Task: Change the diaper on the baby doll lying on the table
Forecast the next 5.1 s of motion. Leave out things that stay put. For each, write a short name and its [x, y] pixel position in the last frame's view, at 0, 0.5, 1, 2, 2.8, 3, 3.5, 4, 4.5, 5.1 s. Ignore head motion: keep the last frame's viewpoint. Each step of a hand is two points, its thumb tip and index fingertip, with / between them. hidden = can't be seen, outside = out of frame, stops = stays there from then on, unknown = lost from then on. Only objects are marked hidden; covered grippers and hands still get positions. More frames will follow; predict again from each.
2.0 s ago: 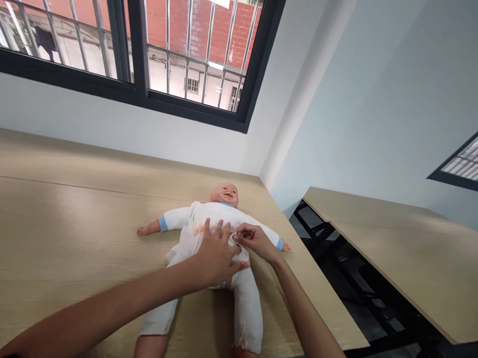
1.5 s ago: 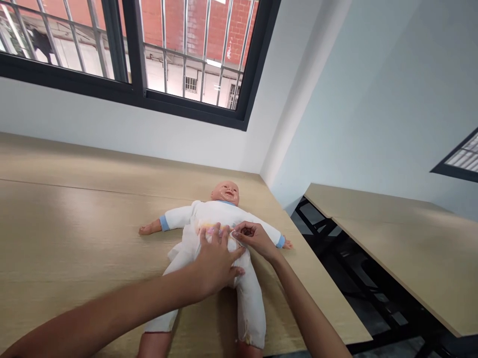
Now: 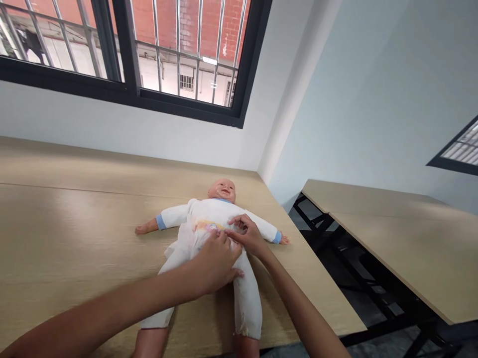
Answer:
white disposable diaper: [210, 249] [210, 250] [211, 259] [208, 253] [216, 253] stops
left hand: [242, 274]/[238, 249] [238, 271]/[236, 252] [233, 251]/[237, 241] [178, 236]/[186, 230] [205, 227]/[198, 223] unknown
right hand: [225, 232]/[229, 226] [229, 234]/[231, 226] [231, 233]/[233, 224] [203, 215]/[205, 217] [196, 220]/[200, 231] [202, 216]/[203, 229] [204, 215]/[202, 211] [195, 225]/[205, 222] [204, 215]/[204, 221] [206, 212]/[204, 210]

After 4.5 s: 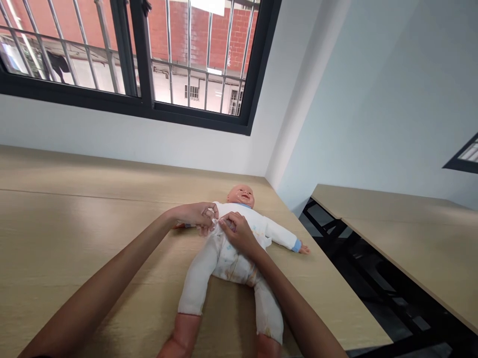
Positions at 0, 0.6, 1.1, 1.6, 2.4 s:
left hand: [214, 228]/[217, 220] [194, 212]/[201, 207] [226, 226]/[227, 221] [235, 236]/[234, 233] [236, 224]/[236, 228]
right hand: [219, 221]/[220, 227] [223, 218]/[219, 216] [210, 237]/[215, 225] [275, 199]/[267, 192] [278, 208]/[270, 215]

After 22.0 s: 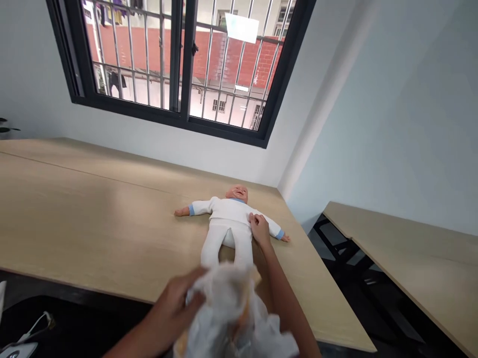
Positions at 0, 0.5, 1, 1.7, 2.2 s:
white disposable diaper: [230, 316] [220, 257] [218, 255] [220, 246] [229, 228]
right hand: [251, 214]/[252, 225] [251, 208]/[247, 216] [237, 215]/[243, 203] [261, 209]/[261, 209] [279, 213]/[280, 213]

